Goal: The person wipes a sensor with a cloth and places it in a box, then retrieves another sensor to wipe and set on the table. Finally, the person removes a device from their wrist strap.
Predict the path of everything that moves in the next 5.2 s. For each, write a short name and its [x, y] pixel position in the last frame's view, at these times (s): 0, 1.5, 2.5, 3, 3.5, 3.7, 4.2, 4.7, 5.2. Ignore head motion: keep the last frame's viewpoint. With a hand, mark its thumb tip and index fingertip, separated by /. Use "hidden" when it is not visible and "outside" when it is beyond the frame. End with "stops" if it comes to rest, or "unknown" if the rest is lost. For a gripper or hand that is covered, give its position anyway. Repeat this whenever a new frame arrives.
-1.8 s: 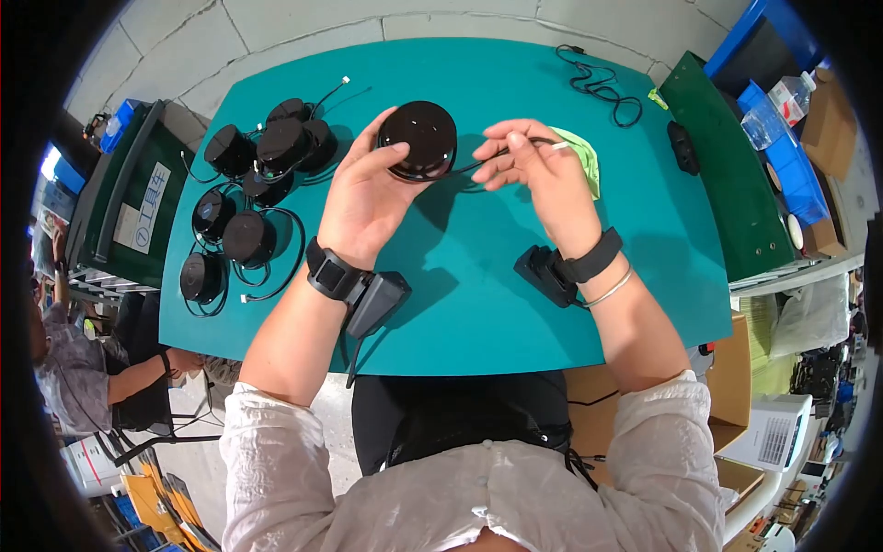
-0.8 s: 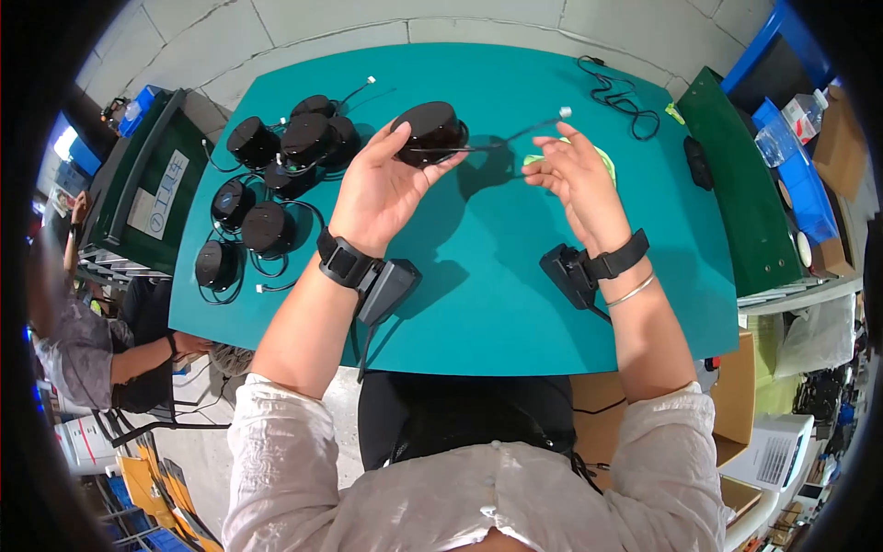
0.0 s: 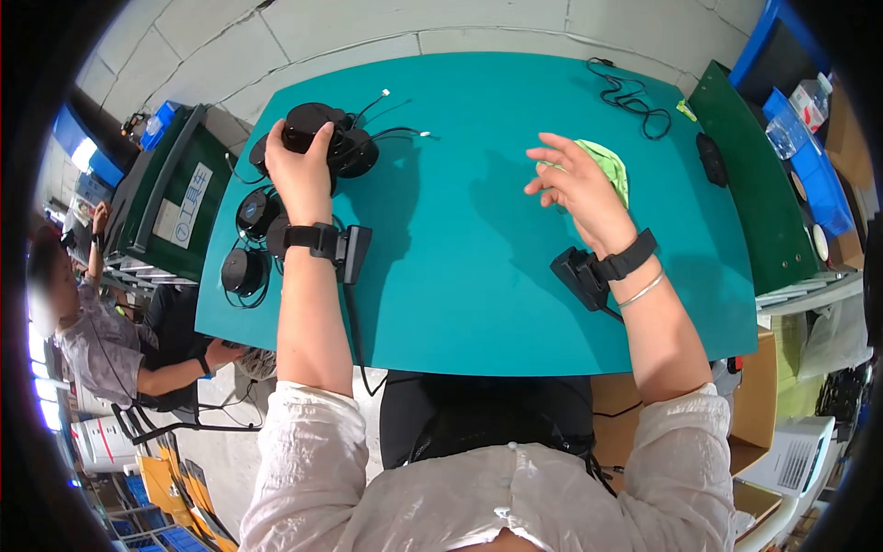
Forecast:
small black lens cap: hidden [701, 144] [525, 199] [531, 191] stops
small black lens cap: hidden hidden [372, 337] [372, 337] [434, 287] [441, 249] [457, 237] [447, 232] [446, 236]
left hand: [323, 126]/[283, 125] [387, 120]/[362, 90] [485, 241]/[486, 224] [469, 199]/[468, 194] [382, 125]/[409, 122] [380, 108]/[414, 105] [435, 97]/[461, 98] [422, 108]/[449, 105] [425, 111]/[450, 110]
right hand: [544, 168]/[542, 139] [701, 152]/[702, 143] [528, 202]/[515, 181] [398, 357]/[378, 315] [453, 293]/[432, 268] [461, 268]/[438, 237] [462, 265]/[440, 227] [456, 264]/[429, 210] [448, 271]/[436, 218]

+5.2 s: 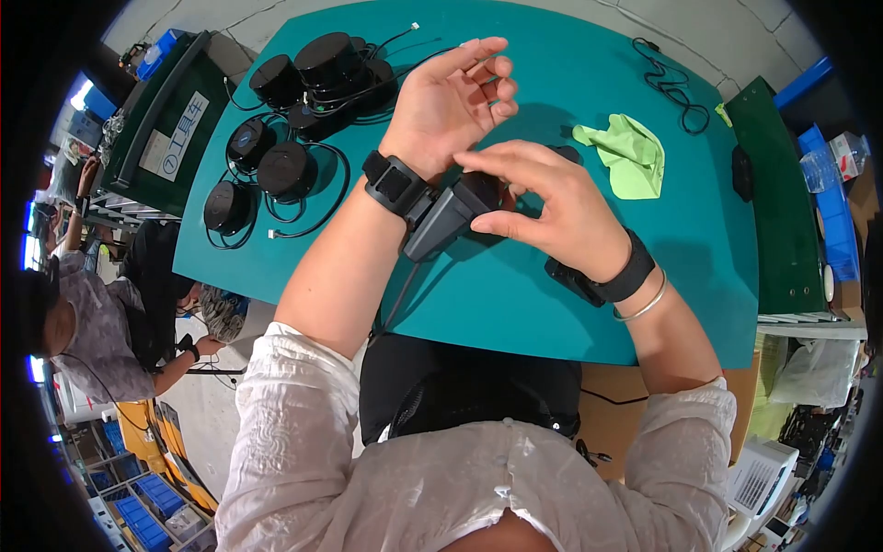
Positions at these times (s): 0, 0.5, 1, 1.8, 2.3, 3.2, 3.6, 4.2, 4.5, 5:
left hand: [473, 45]/[501, 50] [463, 38]/[498, 43] [463, 41]/[495, 41] [444, 36]/[478, 32] [472, 44]/[502, 45] [452, 35]/[472, 31] [456, 28]/[472, 24] [444, 27]/[457, 19] [439, 20]/[453, 12] [444, 22]/[455, 10]
right hand: [476, 231]/[470, 167] [493, 214]/[467, 163] [483, 216]/[459, 164] [481, 224]/[457, 165] [471, 202]/[484, 197] [456, 239]/[475, 163] [450, 257]/[478, 157] [459, 220]/[471, 165] [456, 227]/[467, 168] [468, 204]/[465, 173]

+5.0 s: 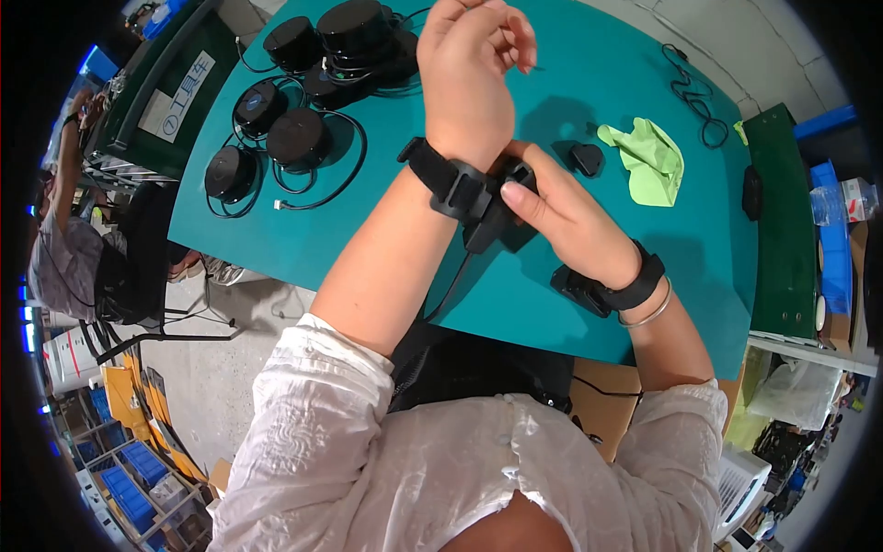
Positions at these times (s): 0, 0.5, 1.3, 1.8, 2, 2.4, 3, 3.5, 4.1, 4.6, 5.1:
small black lens cap: [586, 159] [586, 159] [586, 159] [586, 159] [586, 159] [586, 159] [586, 159] [586, 159] [586, 159] [589, 160] [593, 124]
small black lens cap: [517, 178] [512, 188] [498, 206] [506, 193] [516, 185] [538, 176] [538, 189] [547, 223] [528, 224] hidden hidden
left hand: [503, 6]/outside [473, 4]/outside outside outside outside outside unknown
right hand: [501, 197]/[496, 162] [483, 231]/[494, 151] [480, 262]/[474, 182] [470, 264]/[475, 165] [475, 255]/[481, 150] [532, 202]/[501, 122] [596, 146]/[495, 137] [539, 162]/[475, 182] [528, 165]/[466, 186] [596, 164]/[610, 138] [592, 152]/[604, 103]

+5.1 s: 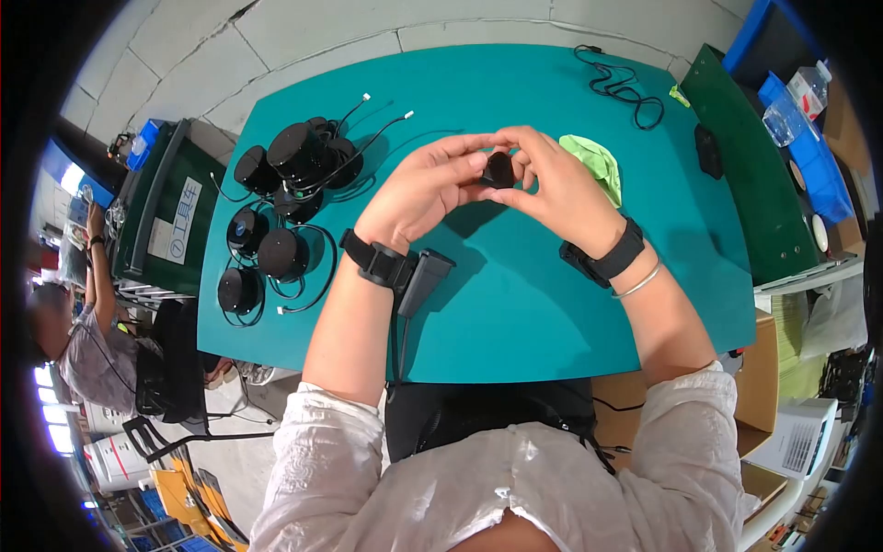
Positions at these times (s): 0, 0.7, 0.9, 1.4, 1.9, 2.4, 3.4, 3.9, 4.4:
small black lens cap: [498, 170] [499, 162] [490, 156] [532, 219] [562, 216] [553, 205] [548, 181] stops
left hand: [483, 153]/[504, 143] [489, 161]/[511, 156] [474, 141]/[501, 155] [552, 201]/[557, 198] [569, 235]/[585, 196] [577, 243]/[569, 171] [574, 243]/[564, 145] [564, 249]/[573, 153] [575, 219]/[576, 149]
right hand: [502, 196]/[498, 148] [516, 155]/[508, 136] [522, 139]/[509, 124] [594, 104]/[578, 92] [596, 95]/[585, 82] [581, 86]/[569, 74] [608, 12]/[595, 5] [637, 6]/outside [650, 11]/outside

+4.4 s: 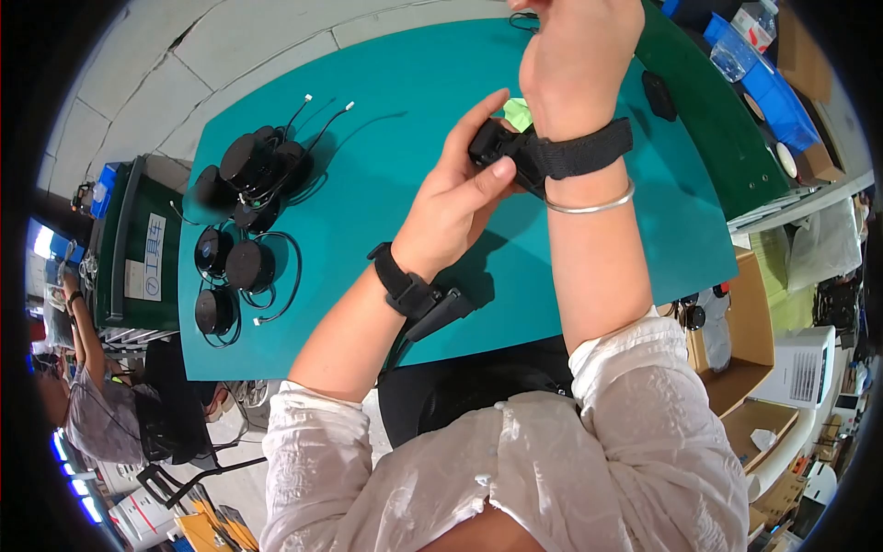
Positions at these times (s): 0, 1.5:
small black lens cap: [486, 141] [455, 149]
left hand: [520, 169]/[512, 104] [445, 116]/[520, 135]

